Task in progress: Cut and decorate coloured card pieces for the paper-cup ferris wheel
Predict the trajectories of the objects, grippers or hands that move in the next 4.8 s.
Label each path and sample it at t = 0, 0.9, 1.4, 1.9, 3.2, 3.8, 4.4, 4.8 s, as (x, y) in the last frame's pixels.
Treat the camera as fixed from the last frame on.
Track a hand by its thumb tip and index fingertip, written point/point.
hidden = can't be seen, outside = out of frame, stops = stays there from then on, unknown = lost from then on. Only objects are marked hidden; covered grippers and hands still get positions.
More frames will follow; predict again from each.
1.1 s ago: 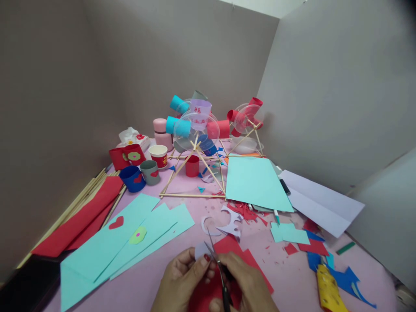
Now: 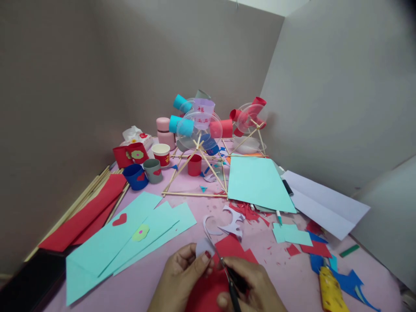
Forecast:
black-handled scissors: (226, 272) (230, 281) (229, 277) stops
lavender paper heart: (204, 249) (196, 243) (198, 245) (196, 243) (198, 243) (202, 248) (206, 251) (206, 252)
left hand: (212, 254)/(211, 262) (205, 244)/(201, 257) (205, 245)/(200, 257) (201, 243)/(200, 252) (200, 241)/(200, 255) (205, 246)/(202, 263) (207, 248)/(205, 266) (208, 251)/(205, 267)
right hand: (212, 306)/(213, 279) outside/(218, 294) outside/(219, 295) outside/(220, 297) outside/(222, 298) (220, 309)/(221, 295) (219, 310)/(221, 293) outside/(225, 300)

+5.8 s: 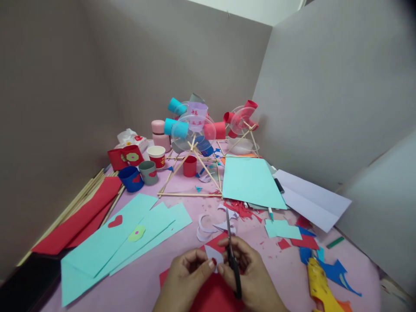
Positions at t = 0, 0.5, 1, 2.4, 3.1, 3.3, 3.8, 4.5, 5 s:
black-handled scissors: (231, 257) (235, 252) (235, 250) (236, 254) (219, 265) (229, 260) (232, 261) (230, 266) (222, 272)
lavender paper heart: (214, 257) (216, 258) (208, 248) (215, 265) (202, 253) (208, 261) (213, 264) (203, 254) (201, 257)
left hand: (217, 258)/(213, 271) (217, 257)/(213, 265) (214, 252)/(210, 271) (221, 260)/(218, 270) (207, 250)/(202, 262) (214, 258)/(210, 269) (215, 261)/(210, 260) (204, 247)/(201, 259) (202, 250)/(198, 263)
right hand: (213, 276)/(217, 249) (221, 269)/(221, 244) (221, 258)/(219, 241) (214, 266)/(221, 245) (210, 298)/(205, 270) (214, 280)/(214, 257) (216, 278)/(219, 254) (217, 290)/(214, 267) (218, 304)/(211, 289)

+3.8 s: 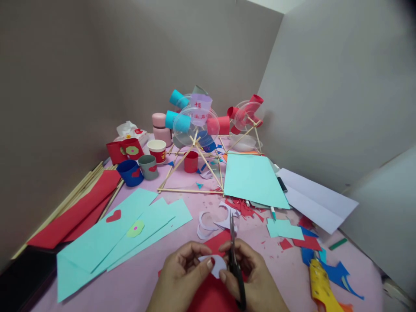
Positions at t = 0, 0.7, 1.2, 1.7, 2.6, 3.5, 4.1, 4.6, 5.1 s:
black-handled scissors: (234, 262) (232, 266) (224, 273) (223, 274) (226, 274) (228, 276) (227, 275) (226, 274) (235, 256)
lavender paper heart: (214, 263) (204, 253) (202, 257) (203, 257) (202, 257) (205, 265) (206, 264) (205, 262) (215, 263)
left hand: (216, 261)/(211, 259) (205, 246)/(202, 259) (203, 250)/(199, 263) (203, 248)/(195, 263) (202, 248)/(196, 263) (206, 255)/(201, 271) (206, 254)/(202, 271) (206, 253)/(200, 269) (217, 258)/(213, 275)
right hand: (217, 278)/(220, 254) (218, 293)/(215, 267) (220, 308)/(211, 289) (219, 306)/(210, 290) (221, 308)/(211, 291) (224, 307)/(217, 293) unknown

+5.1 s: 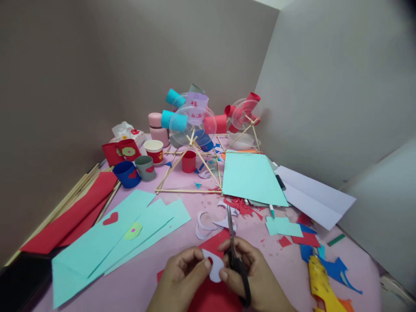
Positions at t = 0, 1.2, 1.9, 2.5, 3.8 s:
black-handled scissors: (234, 257) (239, 250) (242, 246) (240, 245) (215, 265)
lavender paper heart: (214, 264) (213, 259) (217, 269) (218, 255) (200, 266)
left hand: (216, 259)/(212, 277) (215, 251)/(218, 253) (219, 271)/(222, 249) (208, 271)/(223, 262) (188, 240)/(195, 236)
right hand: (213, 280)/(219, 254) (221, 267)/(223, 245) (222, 257)/(228, 238) (222, 254)/(226, 238) (219, 282)/(206, 270)

